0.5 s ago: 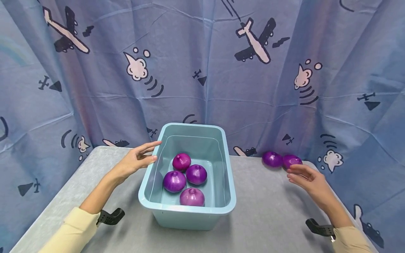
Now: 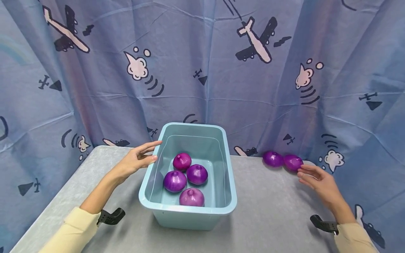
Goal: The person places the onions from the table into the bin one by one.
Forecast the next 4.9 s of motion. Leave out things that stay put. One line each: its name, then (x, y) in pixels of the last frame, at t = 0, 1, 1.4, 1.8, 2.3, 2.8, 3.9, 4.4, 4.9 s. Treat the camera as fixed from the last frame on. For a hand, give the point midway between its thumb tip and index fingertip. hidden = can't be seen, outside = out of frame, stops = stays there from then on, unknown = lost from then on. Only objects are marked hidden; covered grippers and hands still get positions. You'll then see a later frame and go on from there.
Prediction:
purple onion: (293, 163) (293, 163) (293, 163) (293, 163) (293, 163) (293, 163) (298, 164) (296, 162) (285, 158)
right hand: (305, 171) (308, 165) (308, 163) (305, 161) (302, 161) (302, 161) (308, 163) (306, 161) (295, 159)

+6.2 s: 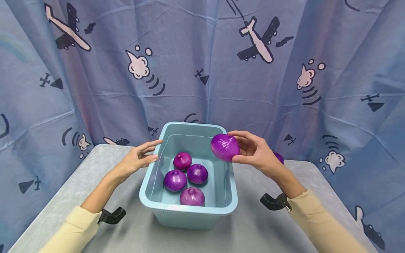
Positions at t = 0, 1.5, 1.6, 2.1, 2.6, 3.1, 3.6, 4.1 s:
purple onion: (225, 148) (204, 192) stops
right hand: (236, 146) (286, 161) (289, 162) (293, 165) (290, 161) (287, 159) (281, 158) (281, 159)

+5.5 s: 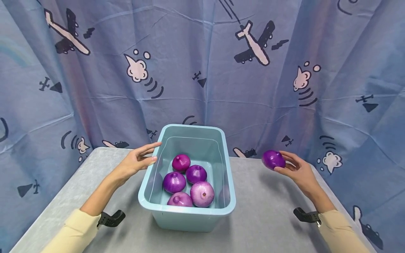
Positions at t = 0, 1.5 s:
purple onion: (273, 160) (234, 147)
right hand: (284, 160) (245, 147)

